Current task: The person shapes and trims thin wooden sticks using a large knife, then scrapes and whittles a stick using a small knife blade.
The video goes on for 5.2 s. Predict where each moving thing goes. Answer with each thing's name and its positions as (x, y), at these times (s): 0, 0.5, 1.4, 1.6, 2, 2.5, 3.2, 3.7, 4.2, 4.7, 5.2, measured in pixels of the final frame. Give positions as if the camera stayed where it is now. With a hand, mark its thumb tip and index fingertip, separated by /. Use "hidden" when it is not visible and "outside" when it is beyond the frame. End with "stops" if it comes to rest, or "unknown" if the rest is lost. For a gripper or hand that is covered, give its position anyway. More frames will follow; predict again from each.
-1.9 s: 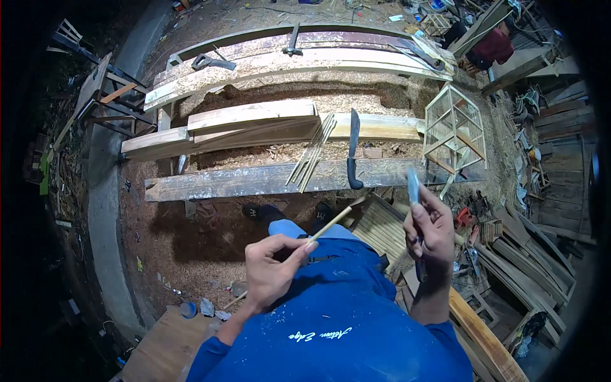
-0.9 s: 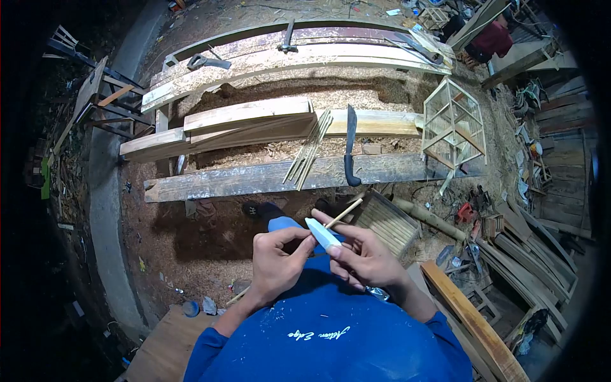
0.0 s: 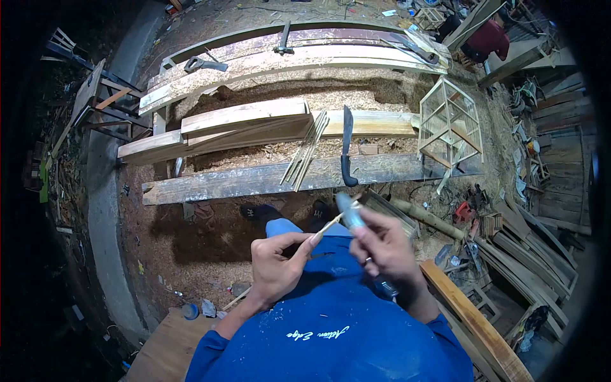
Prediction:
thin wooden stick: (324, 229) (334, 218) (319, 224) (321, 224) (325, 222) (328, 213) (321, 220) (331, 217) (333, 215) (333, 224) (338, 217)
small knife: (363, 237) (341, 252) (370, 231) (358, 235) (372, 219) (332, 253) (353, 242) (333, 258) (342, 250) (334, 261) (339, 249)
right hand: (354, 229)/(344, 203) (330, 249)/(315, 218) (366, 226)/(351, 192) (354, 226)/(336, 198) (367, 208)/(350, 183) (323, 247)/(304, 236) (346, 239)/(336, 214) (323, 254)/(308, 225) (335, 248)/(322, 222) (326, 261)/(311, 236) (332, 250)/(319, 225)

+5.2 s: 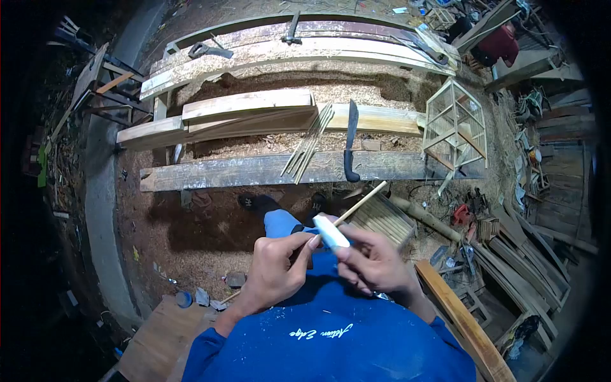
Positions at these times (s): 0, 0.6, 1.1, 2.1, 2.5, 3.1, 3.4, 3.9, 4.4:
thin wooden stick: (344, 217) (325, 234) (346, 223) (327, 236) (349, 228) (330, 239) (310, 232) (346, 166) (352, 168)
small knife: (344, 250) (369, 239) (344, 256) (368, 245) (348, 257) (362, 249) (421, 223) (384, 180) (351, 199)
left hand: (315, 242)/(318, 242) (304, 248)/(309, 251) (314, 244)/(319, 246) (306, 251)/(308, 258) (319, 248)/(320, 252) (316, 248)/(316, 255) (288, 252)/(293, 257) (330, 190)/(337, 167) (333, 195)/(337, 181)
right hand: (337, 251)/(323, 224) (362, 234)/(350, 209) (336, 256)/(320, 234) (363, 246)/(351, 223) (343, 259)/(326, 241) (357, 247)/(340, 232) (419, 212)/(409, 192) (381, 178)/(387, 145) (349, 209)/(341, 182)

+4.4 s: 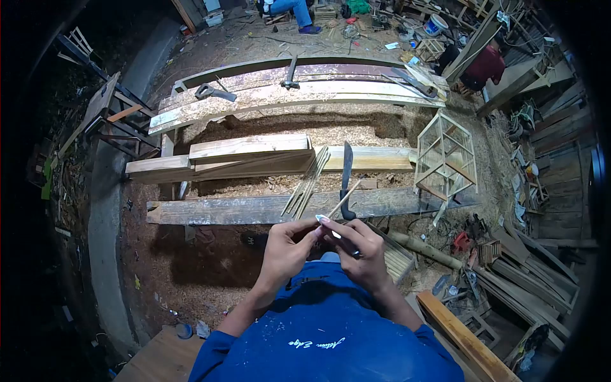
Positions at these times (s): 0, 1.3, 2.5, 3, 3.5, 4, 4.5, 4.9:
thin wooden stick: (337, 206) (329, 211) (324, 231) (326, 224) (329, 219) (323, 232) stops
small knife: (335, 232) (330, 238) (366, 209) (330, 236) (330, 240) (344, 221) stops
left hand: (321, 229)/(325, 218) (313, 239)/(318, 229) (308, 252)/(316, 246) (310, 246)/(318, 241) stops
right hand: (335, 241)/(326, 218) (332, 244)/(325, 232) (367, 221)/(360, 200) (344, 248)/(335, 235) (336, 251)/(324, 236) (348, 239)/(339, 222) stops

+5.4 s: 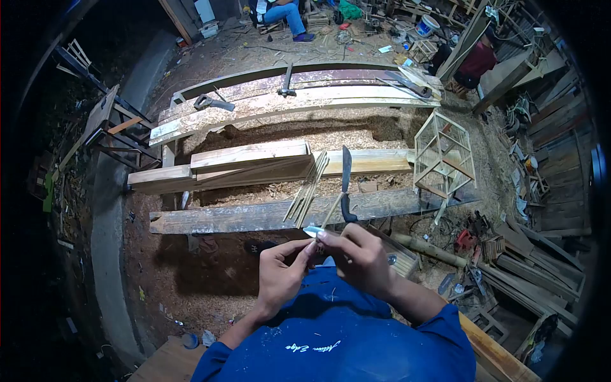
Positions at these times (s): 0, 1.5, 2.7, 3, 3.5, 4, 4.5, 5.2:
thin wooden stick: (327, 220) (325, 218) (326, 206) (327, 212) (323, 215) (325, 207) (320, 217) (320, 224)
small knife: (325, 237) (357, 207) (329, 224) (328, 227) (368, 187) (327, 225) (341, 207) (340, 219)
left hand: (315, 246)/(319, 240) (317, 243)/(320, 237) (316, 238)/(317, 227) (318, 242)/(318, 233) stops
right hand: (336, 247)/(328, 233) (362, 218)/(355, 201) (334, 243)/(326, 225) (341, 237)/(331, 221) (366, 196)/(368, 184) (336, 239)/(328, 222) (344, 227)/(337, 204) (345, 229)/(338, 218)

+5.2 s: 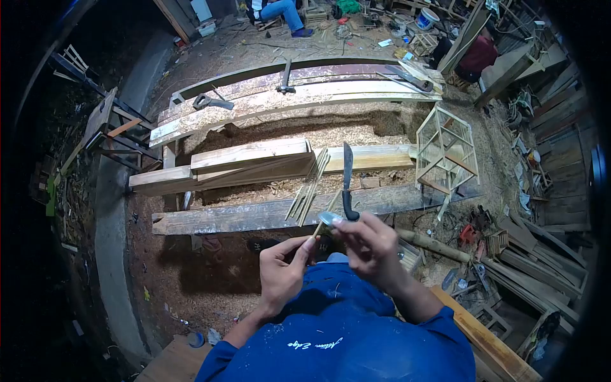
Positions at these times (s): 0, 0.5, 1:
small knife: (339, 223) (331, 226) (359, 192)
right hand: (344, 233)/(336, 222) (333, 244)/(326, 231) (361, 209)/(357, 194)

